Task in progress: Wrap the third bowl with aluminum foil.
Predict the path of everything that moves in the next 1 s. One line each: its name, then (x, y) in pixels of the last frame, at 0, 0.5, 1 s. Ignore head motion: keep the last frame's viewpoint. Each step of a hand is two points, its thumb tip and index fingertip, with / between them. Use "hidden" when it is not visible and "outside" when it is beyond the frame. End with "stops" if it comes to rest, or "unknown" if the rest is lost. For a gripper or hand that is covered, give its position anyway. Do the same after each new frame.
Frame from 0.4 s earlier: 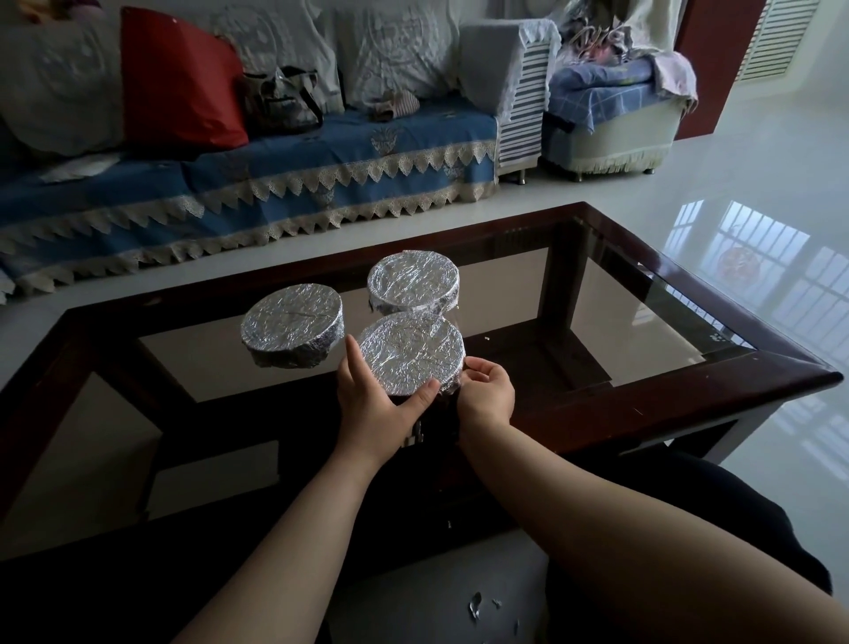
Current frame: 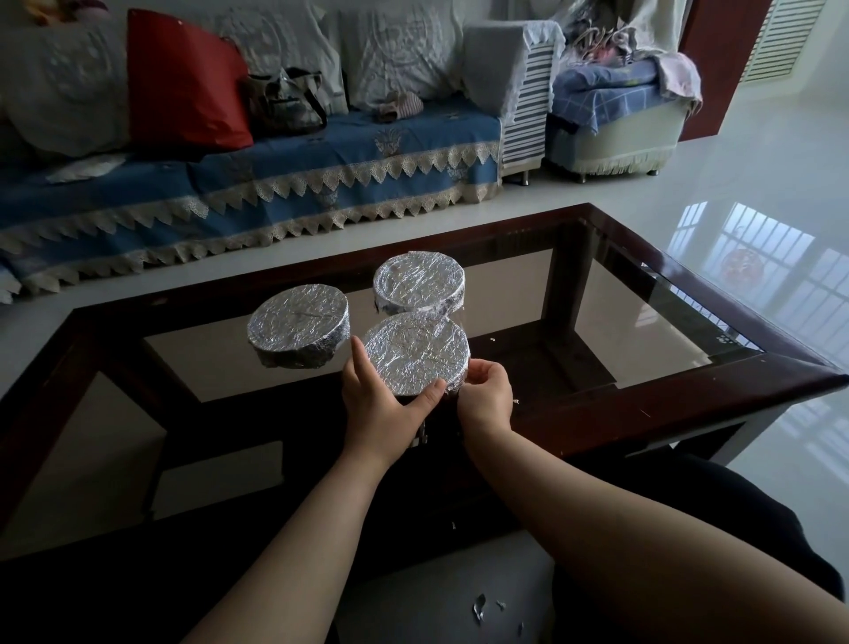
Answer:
right hand: (451, 381)/(464, 366) (461, 387)/(469, 371) (467, 386)/(485, 363)

